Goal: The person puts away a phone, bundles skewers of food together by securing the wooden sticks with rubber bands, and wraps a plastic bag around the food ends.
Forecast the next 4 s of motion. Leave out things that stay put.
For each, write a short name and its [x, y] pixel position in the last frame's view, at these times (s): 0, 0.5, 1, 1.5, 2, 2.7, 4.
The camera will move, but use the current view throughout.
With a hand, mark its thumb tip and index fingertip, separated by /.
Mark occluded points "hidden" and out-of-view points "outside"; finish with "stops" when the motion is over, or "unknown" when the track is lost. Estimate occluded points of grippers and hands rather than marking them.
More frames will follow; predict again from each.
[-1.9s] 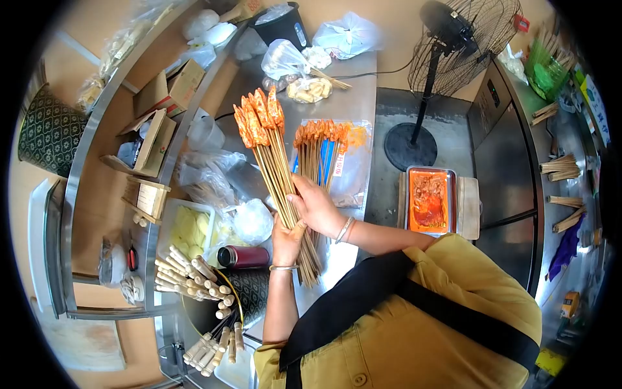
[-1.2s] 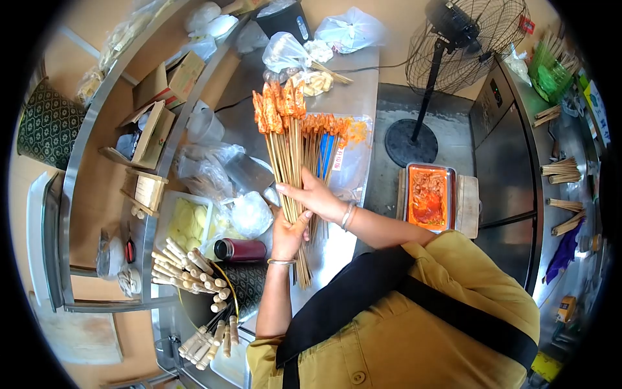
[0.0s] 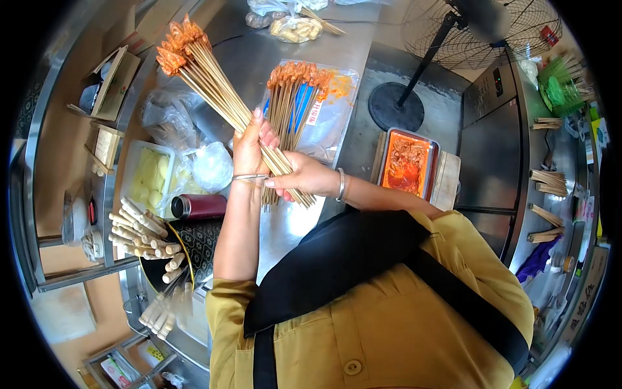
bundle of meat skewers: [228, 105] [211, 107] [239, 141] [250, 104] [292, 146] [373, 239] [506, 261]
left hand: [258, 110]/[258, 118] [282, 138]/[275, 138] [306, 161]/[298, 167] [310, 158]/[305, 162] [336, 197]/[334, 198] [400, 248]/[386, 257] [488, 273]/[494, 276]
right hand: [270, 183]/[270, 175] [275, 181]/[272, 166] [288, 183]/[280, 160] [296, 196]/[293, 190] [333, 253]/[323, 240] [374, 293]/[394, 270] [477, 296]/[476, 295]

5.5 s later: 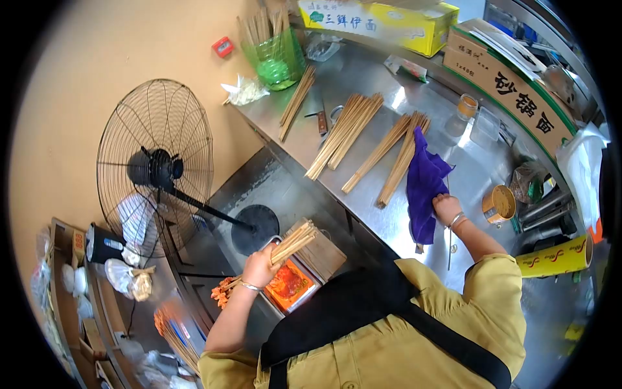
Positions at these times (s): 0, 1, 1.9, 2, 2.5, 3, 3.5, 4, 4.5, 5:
bundle of meat skewers: [262, 265] [248, 273] [230, 290] [233, 290] [240, 289] [237, 280] [239, 273] [243, 273] [236, 282] [230, 294]
yellow rubber band: hidden [317, 240] hidden hidden hidden hidden hidden hidden [249, 257] [261, 260]
left hand: [283, 262]/[277, 250] [269, 271]/[261, 259] [251, 286]/[249, 280] [252, 286]/[249, 279] [257, 283]/[252, 278] [252, 277]/[248, 271] [250, 271]/[245, 267] [258, 271]/[251, 264] [258, 270]/[251, 262] [262, 283]/[258, 265]
right hand: [437, 206]/[437, 204] [320, 243]/[320, 252] [255, 267]/[260, 278] [254, 269]/[260, 279] [268, 244]/[259, 247] [260, 277]/[255, 278] [261, 286]/[257, 296] [275, 296]/[268, 291] [257, 261]/[239, 251] [273, 261]/[274, 256]

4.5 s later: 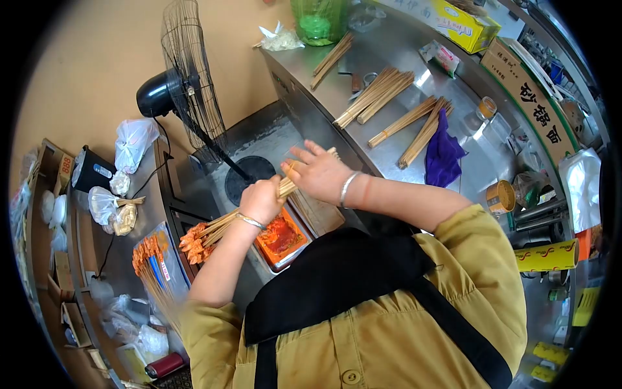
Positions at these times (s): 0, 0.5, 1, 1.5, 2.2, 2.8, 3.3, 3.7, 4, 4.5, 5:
bundle of meat skewers: [255, 206] [247, 218] [255, 219] [255, 209] [266, 185] [269, 183] [254, 207] [252, 195] [265, 172] [283, 167] [279, 178]
yellow rubber band: [290, 170] [293, 183] [298, 175] [302, 168] [296, 181] [296, 173] [301, 184] [283, 187] [294, 168] [300, 159] [306, 165]
left hand: [283, 196]/[277, 186] [288, 209]/[291, 186] [294, 204]/[296, 184] [280, 205]/[279, 190] [287, 189]/[282, 174] [279, 191]/[286, 167] [277, 204]/[282, 188] [279, 186]/[284, 168] [281, 176]/[284, 151] [298, 172]/[300, 139] [292, 185]/[301, 151]
right hand: [296, 177]/[280, 161] [306, 186]/[306, 182] [307, 190]/[305, 180] [327, 187]/[329, 169] [312, 188]/[319, 206] [357, 128]/[330, 135] [335, 167]/[326, 168] [292, 216]/[294, 208] [315, 181]/[310, 176] [367, 118]/[356, 116] [363, 131]/[344, 113]

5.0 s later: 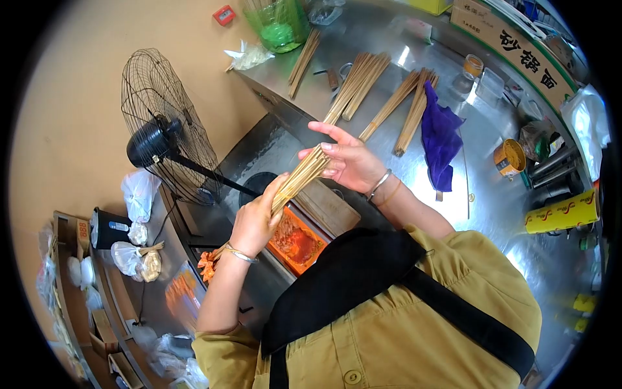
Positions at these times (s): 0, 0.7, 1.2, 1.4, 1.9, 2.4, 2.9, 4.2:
bundle of meat skewers: [266, 208] [256, 212] [239, 240] [255, 238] [250, 248] [225, 263] [196, 262] [188, 353]
yellow rubber band: [287, 192] [266, 191] hidden hidden hidden hidden hidden hidden
left hand: [282, 211]/[281, 177] [271, 208]/[265, 193] [293, 226]/[288, 213] [300, 230]/[296, 220] [231, 241]/[240, 234] [242, 263]/[236, 256] [220, 269]/[221, 268] [203, 356]/[204, 354]
right hand: [332, 143]/[309, 129] [310, 192]/[309, 181] [302, 235]/[303, 218] [313, 225]/[316, 213] [300, 255]/[300, 246] [288, 284]/[287, 277] [270, 286]/[262, 272] [241, 369]/[240, 365]

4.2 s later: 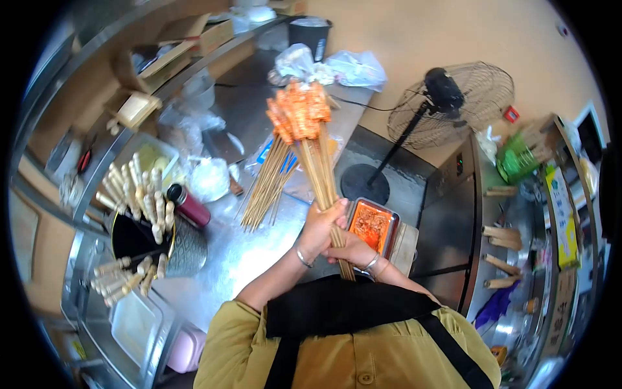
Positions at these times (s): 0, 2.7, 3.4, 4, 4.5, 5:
bundle of meat skewers: [319, 175] [374, 166] [363, 176] [281, 168] [324, 169] [497, 226]
yellow rubber band: hidden [394, 232] [359, 263] [279, 262] [306, 260] [461, 279]
clear plastic bag: hidden hidden [426, 189] [330, 210] [370, 224] [495, 252]
left hand: [347, 202]/[341, 202] [389, 179]/[383, 182] [376, 214]/[367, 211] [298, 216]/[287, 207] [333, 219]/[330, 202] [487, 251]/[484, 245]
right hand: [324, 250]/[326, 246] [529, 374]/[526, 382] [377, 234]/[385, 232] [369, 194]/[370, 186] [394, 218]/[395, 223] [484, 257]/[486, 262]

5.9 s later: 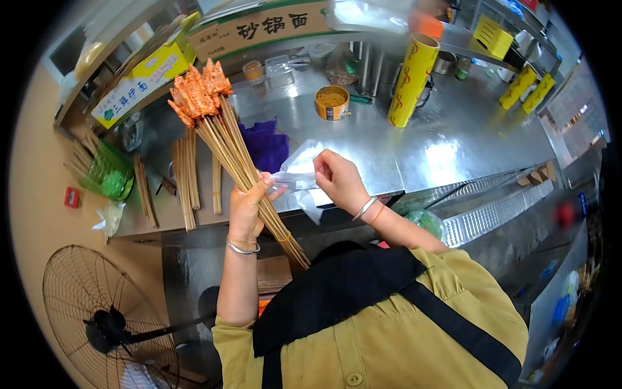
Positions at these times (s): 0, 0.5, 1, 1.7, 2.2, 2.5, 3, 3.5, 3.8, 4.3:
bundle of meat skewers: [236, 160] [254, 142] [303, 108] [476, 184] [523, 333] [511, 372] [510, 388] [519, 365] [515, 370] [513, 375]
yellow rubber band: [286, 238] [299, 194] [321, 189] [412, 248] [472, 353] [486, 369] outside [475, 380] [471, 387] outside
clear plastic bag: [299, 178] [325, 156] [359, 149] [475, 236] [478, 353] [476, 382] [508, 365] [504, 356] [493, 356] [495, 361]
left hand: [268, 179]/[264, 176] [268, 140]/[265, 138] [321, 131]/[313, 127] [459, 223]/[458, 211] [501, 341]/[515, 330] [502, 370]/[496, 369] [527, 359]/[529, 356] [520, 345]/[525, 346] [506, 328]/[508, 327] [517, 348]/[514, 349]
right hand: [317, 172]/[320, 169] [373, 149]/[372, 147] [391, 148]/[388, 152] [523, 264]/[555, 269] [519, 332]/[517, 331] [515, 364]/[514, 362] [512, 380]/[515, 378] [515, 361]/[515, 363] [510, 367]/[510, 369] [509, 369]/[511, 372]

